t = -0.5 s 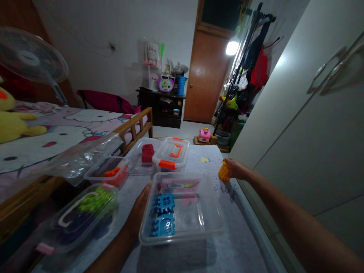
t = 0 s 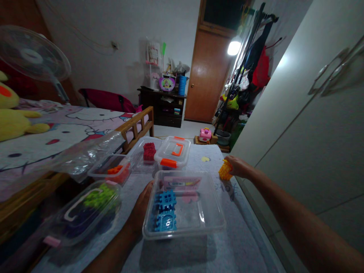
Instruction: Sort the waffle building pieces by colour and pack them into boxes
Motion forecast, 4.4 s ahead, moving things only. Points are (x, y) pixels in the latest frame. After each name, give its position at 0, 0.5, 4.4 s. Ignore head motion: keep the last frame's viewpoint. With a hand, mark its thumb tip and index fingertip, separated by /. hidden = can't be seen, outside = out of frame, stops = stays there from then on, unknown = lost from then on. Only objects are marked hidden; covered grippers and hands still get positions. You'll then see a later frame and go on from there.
stack of yellow waffle pieces: (225, 171) (195, 196) (187, 220)
stack of yellow waffle pieces: hidden (223, 171) (200, 185)
right hand: (231, 172)/(224, 165) (202, 214)/(188, 190) (204, 197)/(193, 178)

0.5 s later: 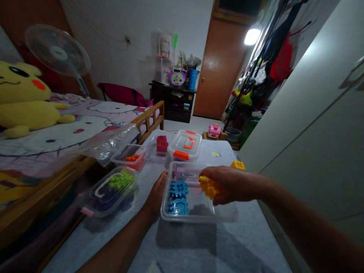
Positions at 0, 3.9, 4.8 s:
stack of yellow waffle pieces: (209, 187) (198, 208) (198, 208)
stack of yellow waffle pieces: (238, 165) (214, 177) (194, 193)
right hand: (216, 204)/(201, 181) (217, 188)/(206, 170) (199, 195)/(191, 184)

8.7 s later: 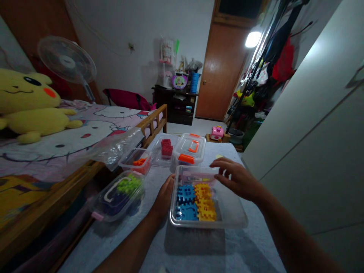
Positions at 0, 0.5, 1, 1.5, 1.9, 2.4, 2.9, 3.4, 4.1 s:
large clear plastic box: (207, 199) (206, 198) (205, 199) (208, 207) (209, 208) (208, 202) (210, 204) (222, 200) (238, 195)
right hand: (217, 177)/(210, 172) (234, 189)/(231, 187) (233, 190)/(229, 189) (233, 189)/(229, 189) (234, 189)/(230, 190) (233, 189)/(230, 189) (239, 194)/(229, 190) unknown

